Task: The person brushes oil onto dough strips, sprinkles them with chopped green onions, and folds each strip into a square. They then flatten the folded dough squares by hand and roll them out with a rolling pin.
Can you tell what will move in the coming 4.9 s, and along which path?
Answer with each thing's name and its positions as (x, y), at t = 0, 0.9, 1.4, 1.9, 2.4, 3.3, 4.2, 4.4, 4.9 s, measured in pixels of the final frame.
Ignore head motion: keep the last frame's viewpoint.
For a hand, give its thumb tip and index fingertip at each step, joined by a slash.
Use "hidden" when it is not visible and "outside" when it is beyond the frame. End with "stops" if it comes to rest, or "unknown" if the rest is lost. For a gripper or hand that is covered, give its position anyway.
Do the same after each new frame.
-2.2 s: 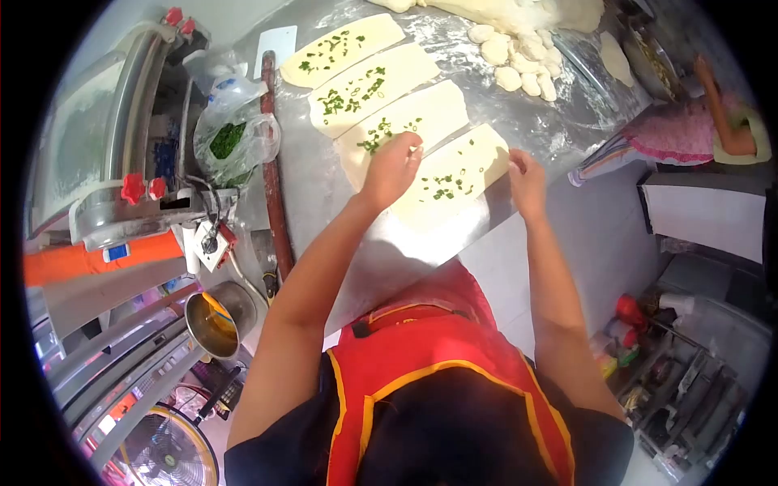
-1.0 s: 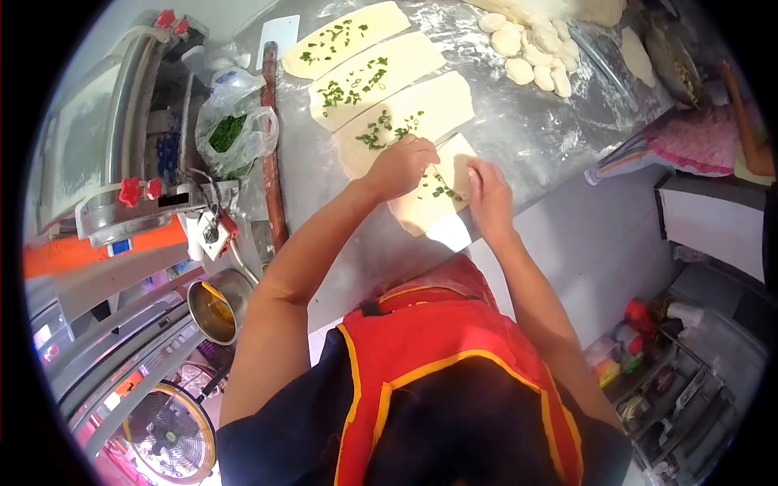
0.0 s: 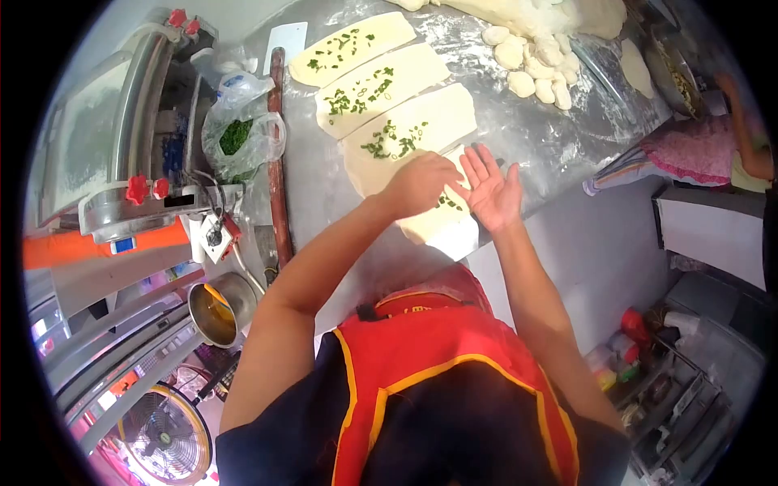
scallion dough piece: (442, 204) (439, 205) (414, 209) (404, 211) (421, 210) stops
scallion dough piece: (407, 134) (407, 134) (407, 134) (407, 134) (422, 132) (387, 150) (383, 151) (375, 152) (369, 158)
left hand: (443, 181)/(459, 178) (450, 157)/(455, 152) (380, 203)/(391, 194) (381, 207)/(392, 192) (450, 93)/(452, 82) (371, 126)/(385, 117) (396, 132)/(392, 127) (365, 150)/(363, 143) (354, 173)/(341, 172)
right hand: (518, 161)/(478, 145) (472, 195)/(482, 183) (420, 234)/(416, 206) (395, 220)/(397, 182) (466, 130)/(479, 125) (397, 156)/(397, 120) (396, 129)/(404, 123) (370, 159)/(372, 145) (345, 166)/(329, 141)

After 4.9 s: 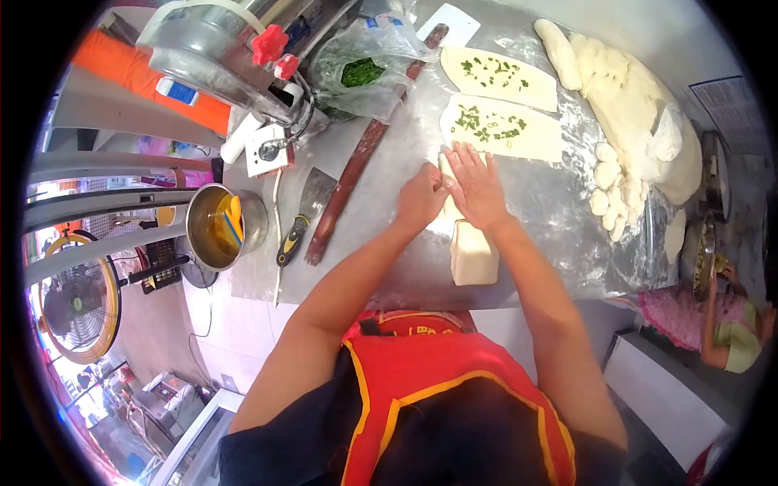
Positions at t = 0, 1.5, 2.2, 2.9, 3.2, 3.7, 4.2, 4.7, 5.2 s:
scallion dough piece: (501, 129) (486, 121) (486, 125) (469, 116) (471, 114) stops
scallion dough piece: (498, 77) (498, 77) (498, 77) (498, 77) (498, 77) (495, 83) (482, 72) (485, 79) (469, 71)
left hand: (448, 189)/(436, 180) (500, 163)/(504, 139) (515, 146)/(504, 125) (450, 128)/(441, 122) (447, 126)/(439, 121) (455, 92)/(449, 78) (489, 98)/(489, 78) (513, 107)/(506, 81) (464, 65)/(457, 69)
right hand: (450, 181)/(452, 149) (512, 116)/(516, 98) (517, 125)/(518, 130) (458, 117)/(455, 90) (476, 101)/(481, 79) (543, 79)/(548, 78) (508, 64)/(509, 51) (525, 74)/(529, 75) (482, 58)/(483, 60)

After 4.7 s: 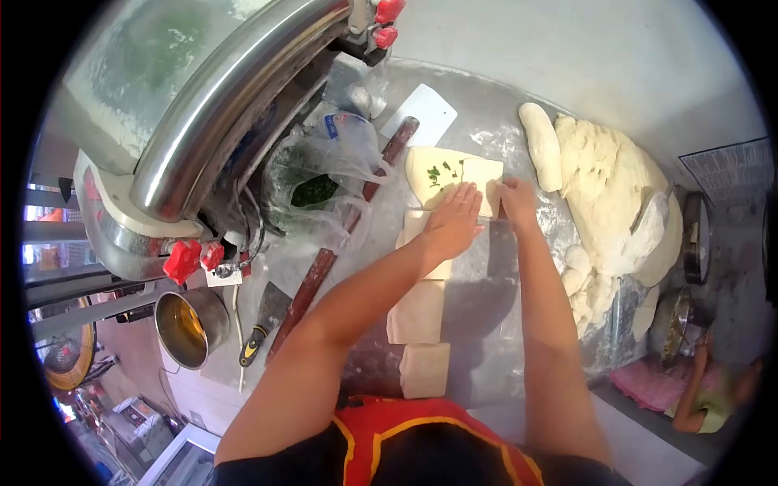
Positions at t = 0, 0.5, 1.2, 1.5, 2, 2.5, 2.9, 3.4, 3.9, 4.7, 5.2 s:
scallion dough piece: (416, 312) (416, 312) (416, 312) (416, 312) (416, 312) (416, 312) (416, 312) (416, 312) (423, 315) (528, 238) (415, 244)
scallion dough piece: (424, 245) (424, 245) (424, 245) (424, 245) (424, 245) (424, 245) (430, 250) (452, 184) stops
scallion dough piece: (455, 181) (437, 177) (433, 178) (438, 177) (439, 177) (489, 141) stops
left hand: (478, 226)/(476, 194) (429, 180)/(421, 181) (421, 177)/(404, 168) (420, 186)/(400, 175) (434, 181)/(416, 171) (420, 193)/(407, 174) (412, 262)/(399, 253) (407, 245)/(398, 217) (404, 324)/(396, 316) (519, 235)/(506, 221) (390, 236)/(386, 231)
right hand: (499, 183)/(503, 181) (450, 172)/(452, 172) (452, 166)/(452, 143) (418, 176)/(419, 146) (447, 163)/(456, 156) (462, 210)/(473, 192) (430, 244)/(437, 224) (544, 229)/(559, 217) (422, 297)/(430, 271) (550, 238)/(557, 219) (457, 282)/(459, 252)

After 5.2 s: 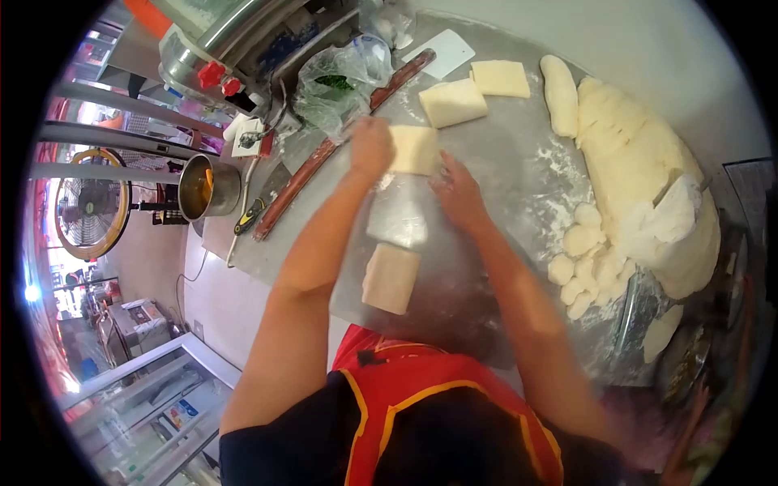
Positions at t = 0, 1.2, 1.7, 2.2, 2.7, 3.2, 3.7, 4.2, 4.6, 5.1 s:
scallion dough piece: (390, 278) (477, 232) (542, 185) (458, 217) (427, 230) (359, 235) (455, 250) (460, 241) (449, 234) (501, 244)
scallion dough piece: (411, 149) (378, 147) stops
left hand: (388, 136)/(385, 131) (472, 223)/(472, 215) (547, 196)/(559, 182) (453, 215)/(462, 186) (423, 228)/(413, 216) (356, 229)/(356, 219) (452, 249)/(463, 222) (445, 251)/(452, 219) (320, 209)/(304, 185) (290, 193)/(282, 184)
right hand: (435, 180)/(446, 156) (503, 236)/(511, 229) (548, 218)/(551, 202) (669, 214)/(675, 206) (549, 222)/(557, 201) (467, 276)/(477, 245) (455, 250)/(481, 226) (443, 257)/(469, 229) (439, 235)/(451, 205) (480, 232)/(495, 210)

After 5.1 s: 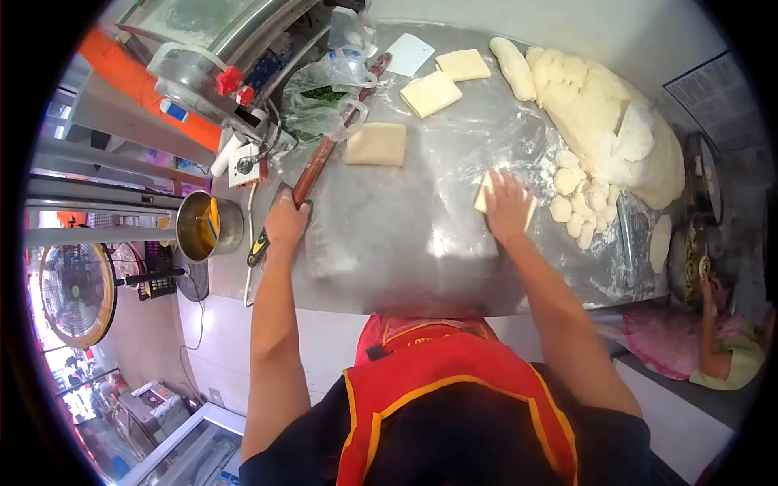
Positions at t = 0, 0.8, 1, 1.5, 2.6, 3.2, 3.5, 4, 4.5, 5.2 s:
scallion dough piece: (504, 203) (454, 238) (454, 238) (454, 238) (454, 234) (440, 239) (444, 229) stops
long dark wooden rolling pin: (328, 142) (429, 258) (424, 242) (425, 245) (425, 252) (411, 263) (413, 232) (418, 234) (434, 278) (424, 255)
left hand: (303, 206)/(292, 199) (377, 270)/(368, 245) (379, 231)/(361, 200) (384, 241)/(361, 210) (376, 270)/(377, 250) (360, 276)/(358, 259) (370, 222)/(358, 193) (373, 231)/(352, 199) (365, 284)/(345, 258) (360, 245)/(345, 219)
right hand: (487, 194)/(493, 172) (508, 259)/(515, 231) (506, 215)/(517, 190) (508, 225)/(518, 197) (449, 214)/(451, 193) (472, 238)/(477, 226) (499, 222)/(508, 199) (497, 230)/(507, 204) (493, 286)/(508, 260) (495, 248)/(508, 220)

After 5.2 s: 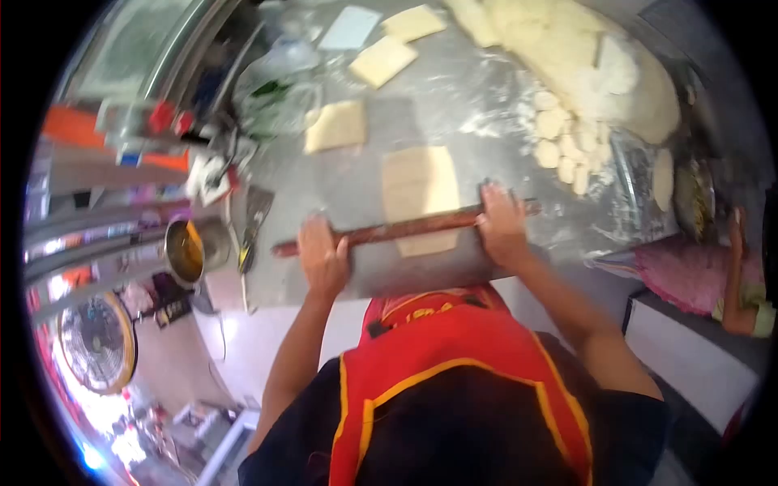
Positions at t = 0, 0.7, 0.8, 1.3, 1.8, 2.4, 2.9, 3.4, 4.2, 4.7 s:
scallion dough piece: (421, 200) (421, 200) (421, 200) (415, 204) (440, 106) (386, 207) (381, 186) (381, 186) (376, 197) (351, 233)
long dark wooden rolling pin: (408, 227) (398, 208) (396, 227) (392, 255) (406, 249) (389, 260) (386, 214) (392, 198) (367, 227) (384, 270)
left hand: (339, 232)/(318, 210) (342, 180)/(319, 154) (351, 218)/(330, 188) (356, 284)/(349, 270) (362, 280)/(357, 262) (348, 283)/(344, 267) (326, 220)/(305, 196) (323, 203)/(301, 177) (324, 247)/(316, 234) (339, 295)/(332, 283)
right hand: (479, 208)/(488, 176) (479, 165)/(486, 137) (481, 201)/(486, 171) (400, 177)/(397, 161) (455, 84)/(457, 54) (397, 213)/(395, 177) (465, 202)/(473, 172) (460, 194)/(469, 160) (394, 160)/(398, 149) (349, 212)/(354, 199)

